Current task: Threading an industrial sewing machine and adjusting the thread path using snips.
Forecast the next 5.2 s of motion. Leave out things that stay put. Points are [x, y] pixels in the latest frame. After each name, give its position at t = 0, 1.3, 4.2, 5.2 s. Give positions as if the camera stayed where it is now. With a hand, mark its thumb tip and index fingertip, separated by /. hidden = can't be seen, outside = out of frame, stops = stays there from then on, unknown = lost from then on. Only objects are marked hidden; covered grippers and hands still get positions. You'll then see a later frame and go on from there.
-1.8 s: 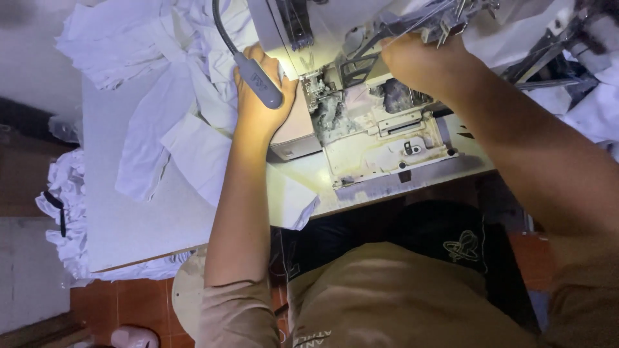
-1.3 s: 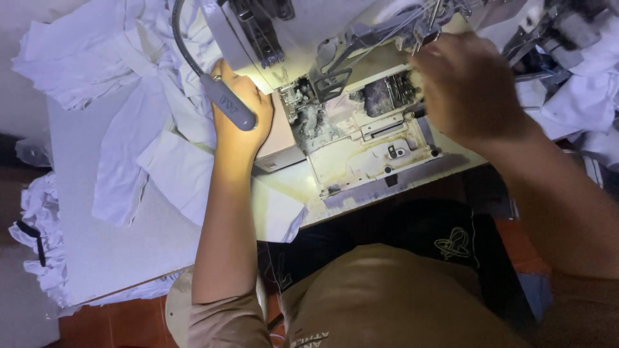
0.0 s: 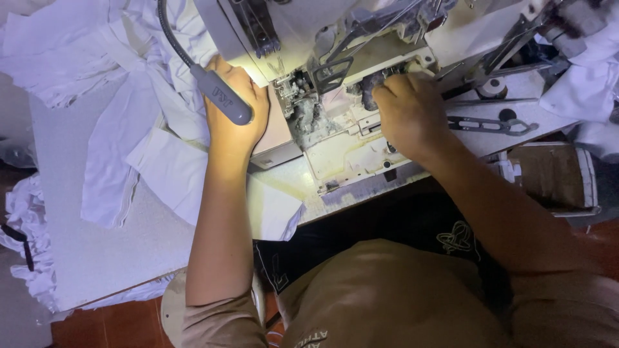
left hand: [250, 85]/[244, 101] [390, 88]/[391, 99] [385, 86]/[385, 86] [386, 96]/[388, 110]
right hand: [388, 97]/[382, 96] [421, 81]/[411, 67] [540, 115]/[522, 111] [478, 131]/[479, 114]

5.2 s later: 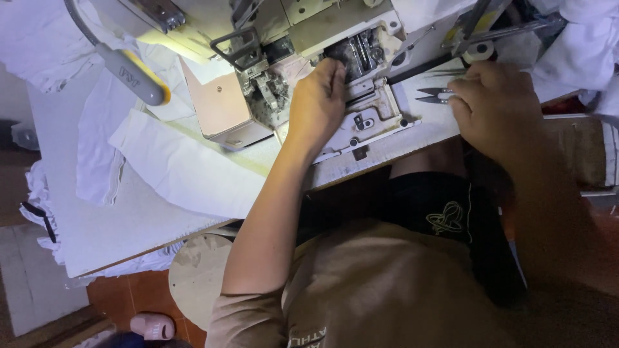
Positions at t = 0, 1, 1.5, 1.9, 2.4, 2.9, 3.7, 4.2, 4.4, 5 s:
metal tweezers: [451, 72] hidden hidden [362, 49] [379, 74] [386, 64] [351, 137] [382, 195] [383, 197] [369, 204]
thin white thread: hidden hidden hidden hidden hidden hidden [328, 162] [358, 193] [368, 203] [385, 180]
left hand: [341, 70]/[345, 86] [341, 68]/[342, 81] [339, 67]/[340, 81] [336, 66]/[336, 79] [334, 70]/[334, 82] [331, 77]/[332, 82] [313, 172]/[324, 182] [374, 170]/[376, 162] [346, 204]/[346, 209] [318, 208]/[326, 200]
right hand: [452, 105]/[454, 86] [469, 67]/[468, 62] [414, 66]/[402, 60] [396, 63]/[393, 56] [402, 82]/[406, 92] [411, 82]/[408, 79] [347, 140]/[347, 143] [412, 234]/[405, 231] [448, 188]/[440, 185] [383, 205]/[377, 200]

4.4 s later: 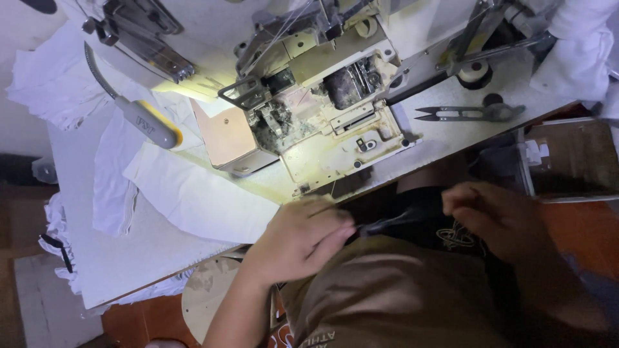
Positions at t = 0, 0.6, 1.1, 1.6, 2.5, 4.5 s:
metal tweezers: [387, 222] [374, 225] hidden hidden hidden hidden
thin white thread: [372, 227] [389, 202] hidden hidden [369, 217] hidden
left hand: [350, 232]/[351, 236] [325, 233]/[332, 224] [349, 208]/[355, 202] [344, 213]/[348, 208] [372, 283]/[376, 283] [392, 234]/[397, 233]
right hand: [451, 208]/[444, 205] [388, 226]/[382, 221] [398, 156]/[399, 133] [362, 109]/[366, 115] [367, 177]/[367, 179] unknown

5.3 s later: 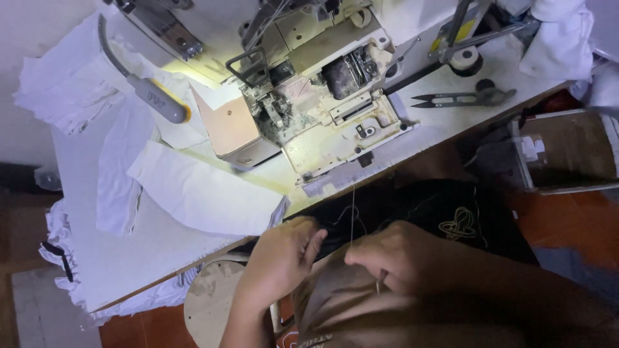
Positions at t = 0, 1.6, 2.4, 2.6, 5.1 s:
thin white thread: [352, 222] hidden [348, 118] [347, 116] hidden
left hand: [322, 233]/[315, 241] [255, 175]/[262, 179] [322, 128]/[332, 130] [328, 118]/[338, 123] [340, 99]/[356, 94]

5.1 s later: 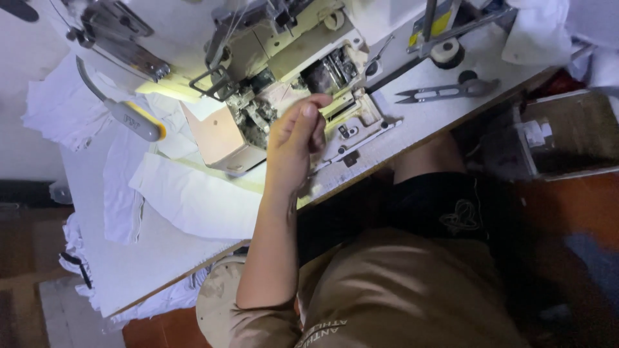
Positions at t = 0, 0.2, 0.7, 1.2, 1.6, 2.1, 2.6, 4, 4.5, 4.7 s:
metal tweezers: hidden hidden [373, 155] [366, 151] [391, 212] [412, 187] [443, 157] [369, 121] [372, 104] [370, 102]
thin white thread: hidden hidden [339, 145] [336, 143] [324, 130] [316, 124] [320, 112] [303, 109] stops
left hand: [307, 108]/[325, 100] [284, 113]/[323, 91] [288, 130]/[336, 105] [334, 149]/[341, 146] [318, 129]/[325, 132] [311, 126]/[315, 129] [316, 115]/[319, 120] [299, 116]/[308, 115] stops

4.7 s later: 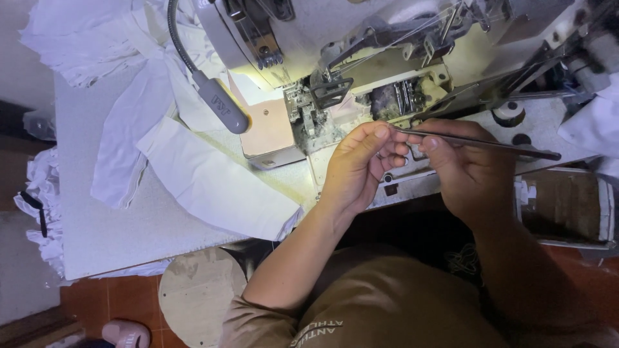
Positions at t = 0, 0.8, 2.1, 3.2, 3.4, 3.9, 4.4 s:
metal tweezers: [478, 143] [412, 72] [394, 78] [390, 86] [391, 87] [395, 88] hidden
thin white thread: [392, 127] hidden hidden hidden hidden hidden [354, 143]
left hand: [387, 131]/[395, 135] [402, 139]/[400, 124] [389, 109]/[388, 95] [384, 110]/[392, 105] [386, 109]/[391, 101] [388, 103]/[388, 103] [332, 136]/[338, 142]
right hand: [431, 137]/[429, 126] [420, 89]/[440, 104] [397, 81]/[415, 87] [405, 78]/[424, 86] [403, 74]/[425, 90] [414, 71]/[431, 97] unknown

